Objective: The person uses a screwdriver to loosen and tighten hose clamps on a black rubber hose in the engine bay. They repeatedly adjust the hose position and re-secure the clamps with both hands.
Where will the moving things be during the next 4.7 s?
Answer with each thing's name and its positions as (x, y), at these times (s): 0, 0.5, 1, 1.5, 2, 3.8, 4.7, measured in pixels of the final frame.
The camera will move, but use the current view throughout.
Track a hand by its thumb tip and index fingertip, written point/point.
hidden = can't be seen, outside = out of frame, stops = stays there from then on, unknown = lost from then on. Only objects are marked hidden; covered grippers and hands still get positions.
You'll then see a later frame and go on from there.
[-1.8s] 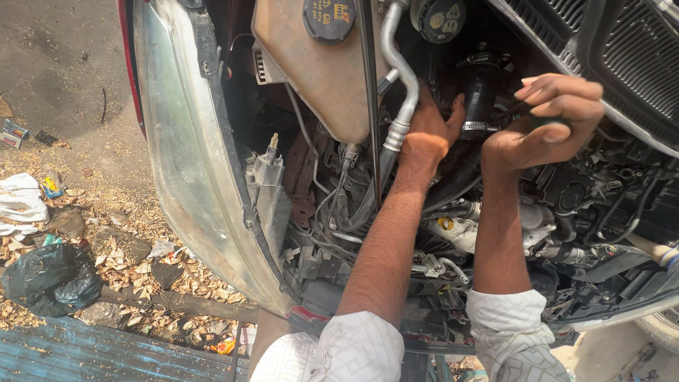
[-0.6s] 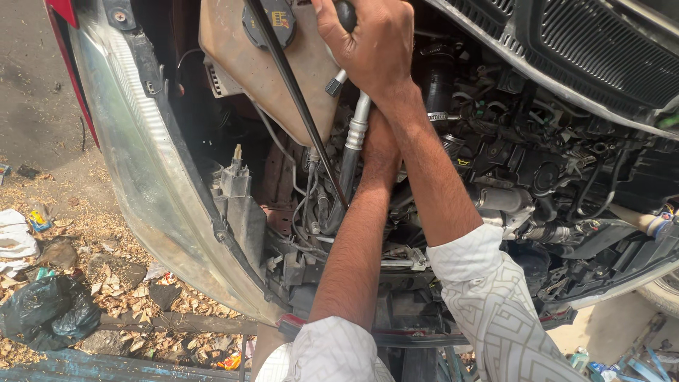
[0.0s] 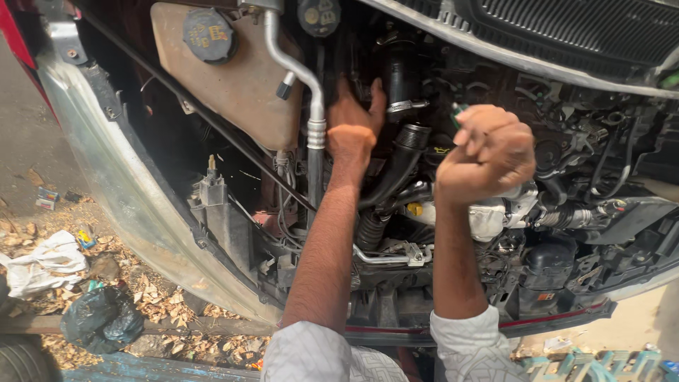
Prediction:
green-handled screwdriver: (458, 112) (497, 124) (481, 102) (451, 111) (483, 95) hidden (454, 113)
left hand: (376, 86)/(340, 79) (357, 83)/(332, 89) (348, 81)/(325, 83) (346, 75)/(311, 77) (354, 76)/(323, 78) (356, 70)/(324, 71) (359, 78)/(341, 82)
right hand: (521, 141)/(482, 157) (563, 142)/(527, 151) (529, 106)/(500, 119) (446, 126)/(464, 123) (476, 109)/(490, 99) unknown

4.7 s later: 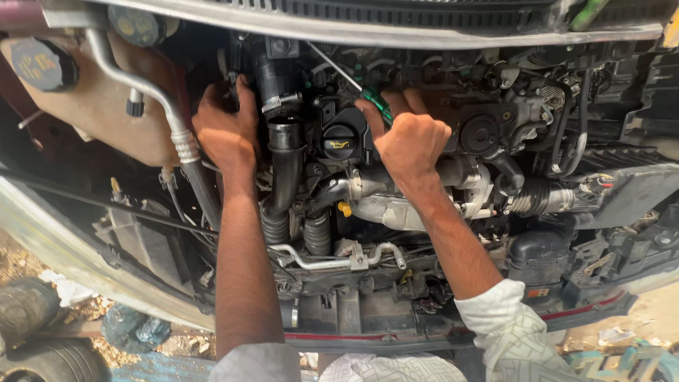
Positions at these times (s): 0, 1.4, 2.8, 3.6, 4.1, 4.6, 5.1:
green-handled screwdriver: (369, 95) (391, 63) hidden hidden outside stops
left hand: (241, 76)/(233, 83) (242, 74)/(218, 80) (260, 65)/(241, 76) (319, 61)/(272, 36) (323, 53)/(266, 18) (262, 26)/(265, 11) (268, 24)/(267, 24)
right hand: (359, 109)/(396, 138) (381, 82)/(402, 68) (457, 28)/(497, 28) unknown

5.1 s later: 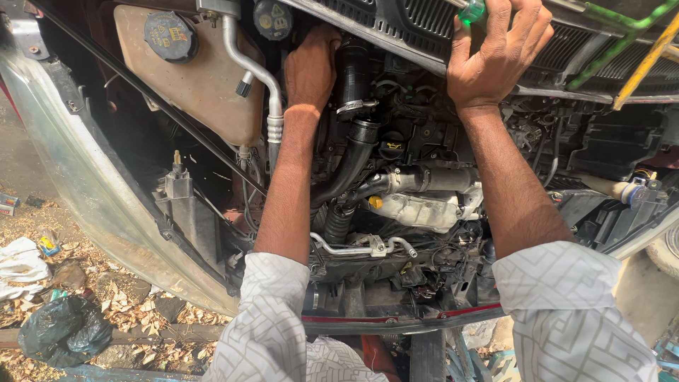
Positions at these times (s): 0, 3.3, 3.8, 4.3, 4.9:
green-handled screwdriver: (471, 13) hidden hidden (459, 37) (444, 45)
yellow T-handle socket wrench: (649, 59) (649, 59) (649, 59) (649, 59) (635, 68)
left hand: (335, 42)/(333, 41) (329, 48)/(326, 42) (326, 93)/(294, 93) (305, 87)/(292, 114) (298, 87)/(290, 108)

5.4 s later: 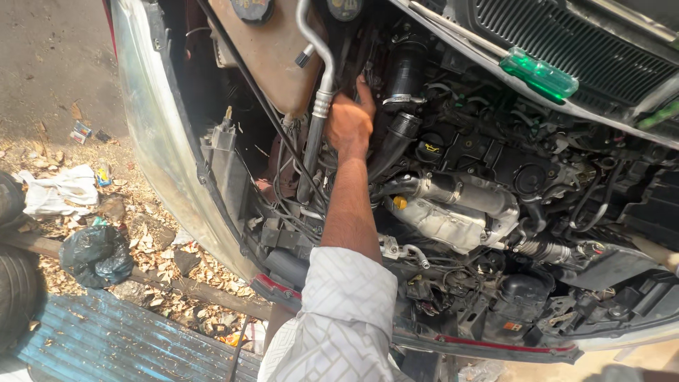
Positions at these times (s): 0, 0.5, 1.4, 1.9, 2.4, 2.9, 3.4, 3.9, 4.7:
yellow T-handle socket wrench: hidden hidden (441, 27) (423, 25) (409, 23) (410, 27) (521, 139) (594, 212) (527, 103)
left hand: (363, 78)/(352, 95) (368, 77)/(356, 93) (370, 76)/(359, 94) (372, 75)/(359, 93) (389, 80)/(359, 90) (409, 86)/(383, 70) (401, 68)/(394, 56) (385, 63)/(393, 45) (387, 18)/(389, 29)

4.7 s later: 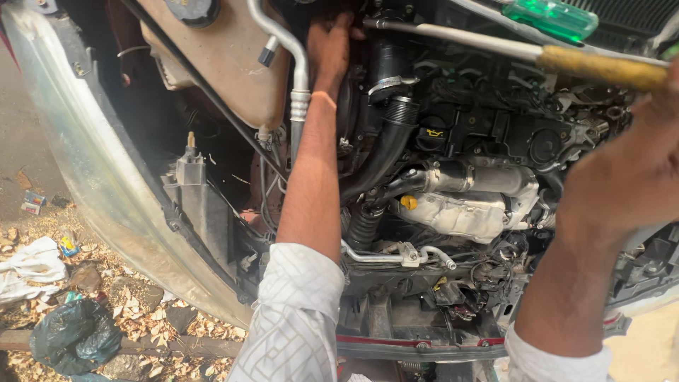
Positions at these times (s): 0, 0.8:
yellow T-handle socket wrench: (536, 53) outside
left hand: (350, 0)/(354, 14) outside/(379, 30)
right hand: (650, 133)/(636, 106) outside

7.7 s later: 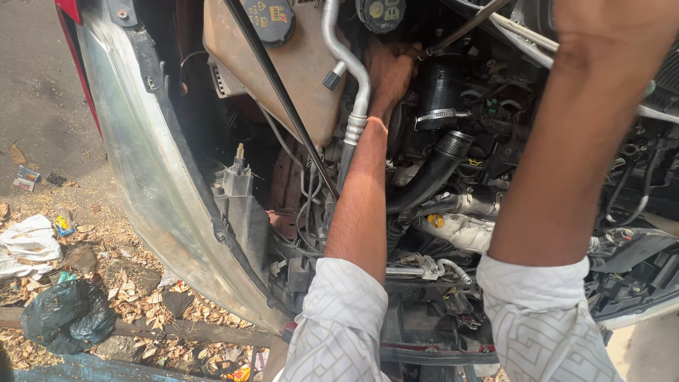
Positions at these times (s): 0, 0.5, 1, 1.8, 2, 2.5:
yellow T-handle socket wrench: hidden hidden hidden (617, 344) outside outside
left hand: (420, 40)/(421, 52) (422, 33)/(422, 50) (417, 19)/(412, 47) (413, 57)/(388, 41) (405, 75)/(372, 65) (359, 64)/(347, 82)

